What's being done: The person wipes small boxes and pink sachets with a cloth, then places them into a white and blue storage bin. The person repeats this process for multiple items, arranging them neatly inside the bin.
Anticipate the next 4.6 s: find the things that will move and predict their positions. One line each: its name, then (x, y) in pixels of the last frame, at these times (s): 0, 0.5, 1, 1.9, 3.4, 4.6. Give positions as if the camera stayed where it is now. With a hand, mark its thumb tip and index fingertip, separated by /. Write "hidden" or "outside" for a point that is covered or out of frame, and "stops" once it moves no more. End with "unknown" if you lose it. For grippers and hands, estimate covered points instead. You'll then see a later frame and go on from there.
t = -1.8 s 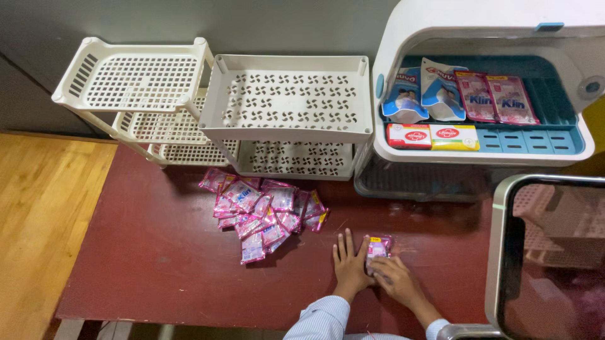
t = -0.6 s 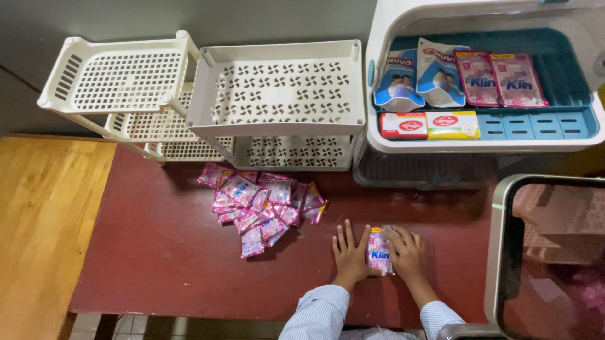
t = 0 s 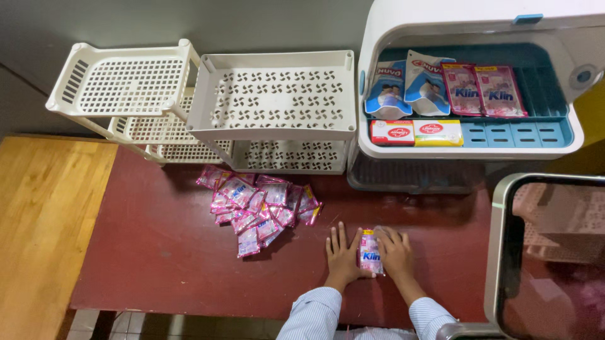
pink Klin detergent sachet: (372, 252) (367, 257) (369, 253) (370, 252) (370, 252) (361, 236)
small grey cloth: (380, 242) hidden hidden (381, 244) (391, 265) (401, 256)
left hand: (373, 277)/(359, 229) (371, 283)/(356, 233) (370, 278)/(357, 232) (373, 278)/(357, 231) (372, 277)/(356, 230) (357, 250)/(341, 224)
right hand: (378, 241)/(377, 233) (372, 253)/(371, 245) (372, 270)/(370, 258) (379, 244)/(378, 232) (386, 262)/(386, 251) (397, 256)/(402, 247)

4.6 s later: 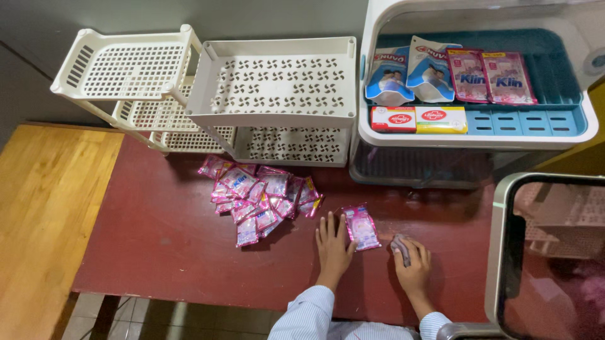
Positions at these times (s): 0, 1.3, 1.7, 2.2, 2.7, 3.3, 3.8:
pink Klin detergent sachet: (361, 228) (378, 244) (377, 245) (375, 244) (374, 246) (376, 244) (378, 242)
small grey cloth: (401, 249) (384, 261) (388, 246) (385, 236) (384, 234) (383, 231) (387, 260)
left hand: (356, 241)/(341, 214) (371, 268)/(365, 231) stops
right hand: (398, 249)/(403, 240) (378, 260)/(375, 250) (385, 247)/(384, 237) (382, 238)/(385, 225) (374, 233)/(373, 224) (379, 230)/(379, 221) (386, 265)/(382, 252)

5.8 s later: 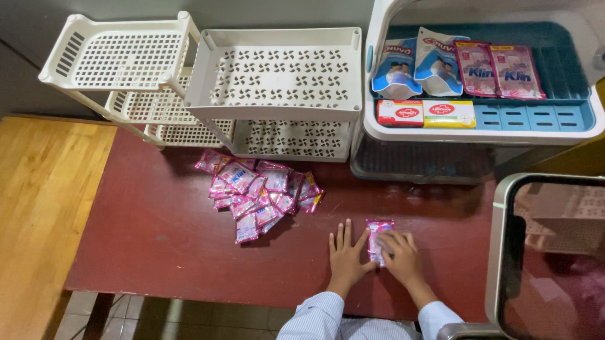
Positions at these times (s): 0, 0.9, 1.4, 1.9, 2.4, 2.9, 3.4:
pink Klin detergent sachet: (380, 242) (395, 242) (382, 233) (389, 238) (400, 240) (538, 174) (550, 77)
small grey cloth: (387, 247) (409, 265) (418, 261) (416, 261) (425, 266) stops
left hand: (375, 265)/(368, 228) (396, 269)/(396, 235) (391, 261)/(383, 234) (390, 253)/(379, 234) (396, 236)/(394, 238) (378, 241)/(371, 222) (372, 251)/(370, 227)
right hand: (384, 250)/(379, 237) (404, 265)/(405, 251) (414, 261)/(416, 247) (402, 263)/(411, 242) (398, 268)/(411, 236) (543, 190)/(544, 174) (576, 127)/(571, 94)

